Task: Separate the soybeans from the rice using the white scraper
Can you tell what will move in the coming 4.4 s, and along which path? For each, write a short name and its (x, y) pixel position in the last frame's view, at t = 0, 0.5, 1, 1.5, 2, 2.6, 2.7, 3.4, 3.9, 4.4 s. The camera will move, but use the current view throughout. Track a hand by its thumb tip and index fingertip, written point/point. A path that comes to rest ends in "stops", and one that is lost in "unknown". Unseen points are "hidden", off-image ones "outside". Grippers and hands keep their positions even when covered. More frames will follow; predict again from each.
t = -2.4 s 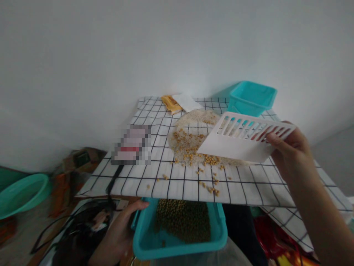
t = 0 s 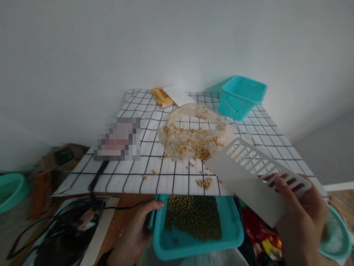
white slotted scraper: (256, 179) (252, 185) (215, 182) (186, 170) (206, 174) (253, 162) (250, 160) (241, 170) (243, 173) (242, 175)
teal container of beans: (198, 224) (195, 223) (178, 218) (163, 212) (178, 216) (195, 221) (197, 221) (200, 222) stops
left hand: (163, 205)/(160, 204) (158, 215)/(155, 206) (144, 202)/(143, 205) (134, 206)/(127, 204) unknown
right hand: (276, 179)/(278, 180) (271, 183)/(272, 182) (232, 178)/(232, 181) (200, 164)/(201, 172) (225, 169)/(228, 174) (273, 161)/(276, 165) (268, 160)/(270, 165) (261, 167)/(264, 171) (262, 169)/(265, 171) (261, 171)/(266, 177)

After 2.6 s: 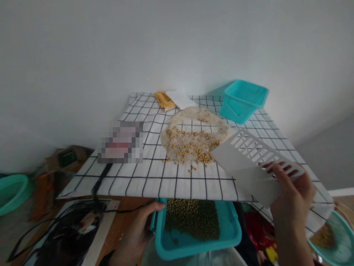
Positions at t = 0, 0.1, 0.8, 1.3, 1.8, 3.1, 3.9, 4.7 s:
white slotted scraper: (256, 166) (252, 164) (244, 174) (246, 177) (245, 179) (250, 184) (247, 186) (254, 177)
right hand: (276, 165)/(279, 169) (271, 164)/(274, 169) (264, 171)/(267, 175) (265, 173)/(268, 175) (264, 175)/(269, 181) (269, 180)/(273, 185) (265, 179)/(270, 184) (272, 175)/(276, 179)

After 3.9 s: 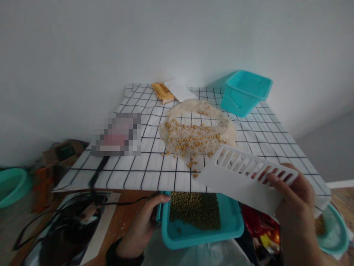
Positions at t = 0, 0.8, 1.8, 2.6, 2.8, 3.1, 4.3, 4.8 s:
white slotted scraper: (247, 179) (254, 171) (256, 171) (251, 172) (249, 172) (252, 171) (244, 171) (253, 167)
right hand: (265, 172)/(271, 177) (272, 169)/(277, 172) (275, 168)/(280, 171) (270, 166)/(275, 168) (268, 167)/(274, 170) (269, 166)/(275, 169) (263, 166)/(267, 167) (273, 162)/(275, 165)

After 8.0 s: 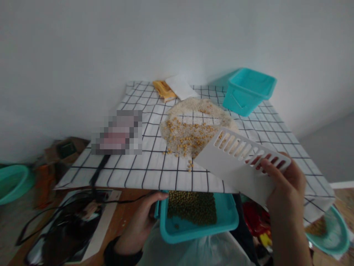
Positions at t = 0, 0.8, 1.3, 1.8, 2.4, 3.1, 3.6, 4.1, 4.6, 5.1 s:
white slotted scraper: (241, 165) (237, 163) (236, 170) (245, 161) (260, 144) (274, 160) (259, 176) (247, 175) (246, 171) (243, 170)
left hand: (167, 194)/(166, 196) (166, 194)/(163, 198) (160, 194)/(157, 197) (164, 194)/(161, 198) (168, 196)/(164, 196) (168, 196)/(168, 195) unknown
right hand: (261, 159)/(265, 164) (254, 157)/(260, 163) (256, 163)/(260, 166) (264, 157)/(267, 161) (282, 142)/(284, 147) (297, 162)/(304, 170) (279, 170)/(285, 172) (268, 167)/(271, 170) (265, 164)/(270, 167) (263, 164)/(269, 163)

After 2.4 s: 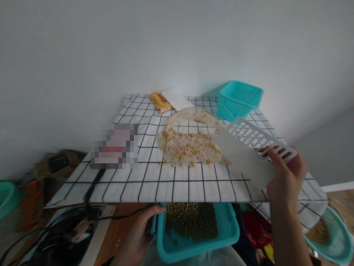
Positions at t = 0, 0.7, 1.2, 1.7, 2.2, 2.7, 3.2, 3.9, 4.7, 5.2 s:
white slotted scraper: (252, 151) (267, 166) (254, 183) (243, 182) (241, 178) (239, 178) (246, 169) (245, 167) (237, 174) (234, 174)
right hand: (272, 149)/(275, 154) (288, 167)/(294, 175) (272, 176)/(278, 178) (261, 174)/(265, 177) (258, 171)/(263, 174) (256, 171)/(263, 170) (262, 163)/(266, 169) (263, 164)/(268, 170) (255, 169)/(259, 172) (250, 170)/(255, 172)

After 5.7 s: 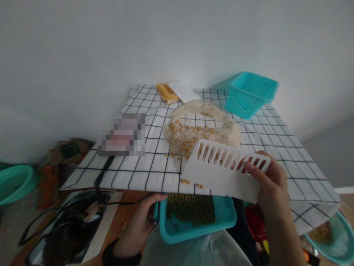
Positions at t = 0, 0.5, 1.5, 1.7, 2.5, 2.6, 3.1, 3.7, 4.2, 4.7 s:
white slotted scraper: (226, 170) (216, 163) (207, 149) (224, 144) (280, 159) (285, 165) (274, 187) (264, 165) (279, 172) (271, 187)
teal container of beans: (197, 216) (198, 215) (196, 215) (197, 215) (212, 220) (216, 221) (216, 221) (213, 220) (212, 220) (210, 219)
pile of mixed rice and soybeans: (201, 133) (201, 133) (201, 132) (194, 136) (201, 136) stops
left hand: (166, 194)/(164, 198) (166, 195)/(164, 197) (165, 196)/(162, 197) (165, 196)/(161, 200) (177, 196)/(177, 198) (179, 197)/(179, 198) (182, 197)/(179, 200) (179, 195)/(178, 196) stops
right hand: (244, 164)/(249, 167) (233, 159)/(234, 163) (218, 154)/(217, 153) (238, 148)/(238, 150) (306, 161)/(315, 170) (307, 168)/(318, 178) (298, 181)/(302, 180) (284, 161)/(289, 165) (304, 173)/(310, 179) (294, 181)/(300, 181)

